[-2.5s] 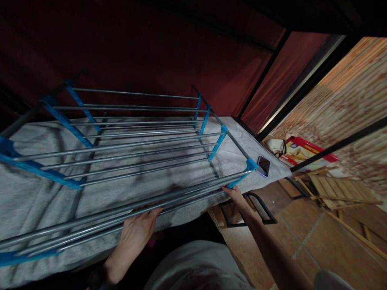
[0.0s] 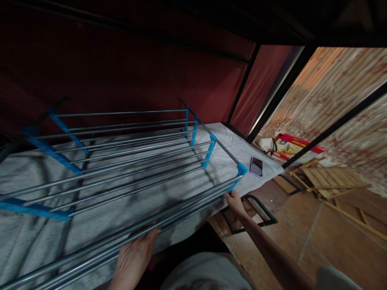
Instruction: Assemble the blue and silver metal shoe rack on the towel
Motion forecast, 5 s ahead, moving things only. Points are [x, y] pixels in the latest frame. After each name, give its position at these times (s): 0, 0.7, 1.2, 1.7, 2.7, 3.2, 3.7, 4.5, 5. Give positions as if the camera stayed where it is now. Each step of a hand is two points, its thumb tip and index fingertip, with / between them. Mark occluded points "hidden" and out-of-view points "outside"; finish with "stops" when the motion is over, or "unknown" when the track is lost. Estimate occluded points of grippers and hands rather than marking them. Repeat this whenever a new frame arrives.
blue and silver metal shoe rack: [140, 172] [142, 173] [138, 172] [136, 173] [135, 173] [149, 181] [150, 183] [144, 183] [135, 186]
left hand: [149, 236]/[158, 229] [150, 235]/[159, 228] [151, 235]/[159, 226] [149, 236]/[160, 227] [151, 237]/[161, 227] [140, 253]/[149, 236] [133, 270]/[138, 246] outside outside

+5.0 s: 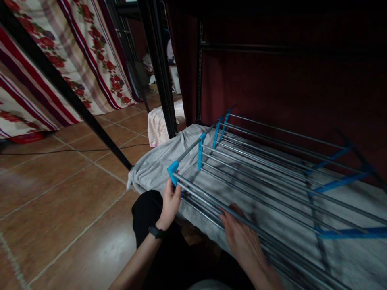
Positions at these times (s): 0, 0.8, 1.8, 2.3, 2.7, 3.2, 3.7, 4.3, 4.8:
blue and silver metal shoe rack: [260, 188] [258, 188] [264, 176] [268, 176] [274, 178] [283, 181] [279, 179] stops
left hand: [182, 183]/[178, 174] [182, 183]/[181, 182] unknown
right hand: [224, 218]/[220, 212] [224, 219]/[218, 211] [230, 224]/[225, 220] [231, 230]/[225, 221] outside outside outside outside outside

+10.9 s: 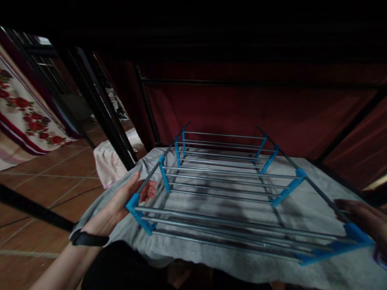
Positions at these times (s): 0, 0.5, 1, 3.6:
left hand: [143, 173]/[153, 183] [166, 156]/[166, 160] stops
right hand: [347, 208]/[333, 206] [236, 170]/[232, 167] [212, 175]/[214, 177] [216, 172]/[219, 174]

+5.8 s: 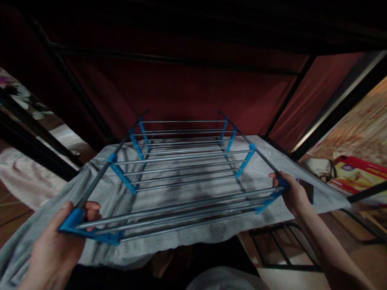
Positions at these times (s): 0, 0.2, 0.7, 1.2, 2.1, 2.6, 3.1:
left hand: [77, 198]/[94, 208] [77, 200]/[92, 208] [58, 209]/[87, 211] [81, 233]/[99, 229] [104, 226]/[113, 232] [104, 227]/[111, 232] [106, 224]/[111, 233]
right hand: [279, 172]/[271, 177] [280, 173]/[274, 177] [283, 175]/[277, 177] [245, 233]/[237, 227] [187, 227]/[189, 224] stops

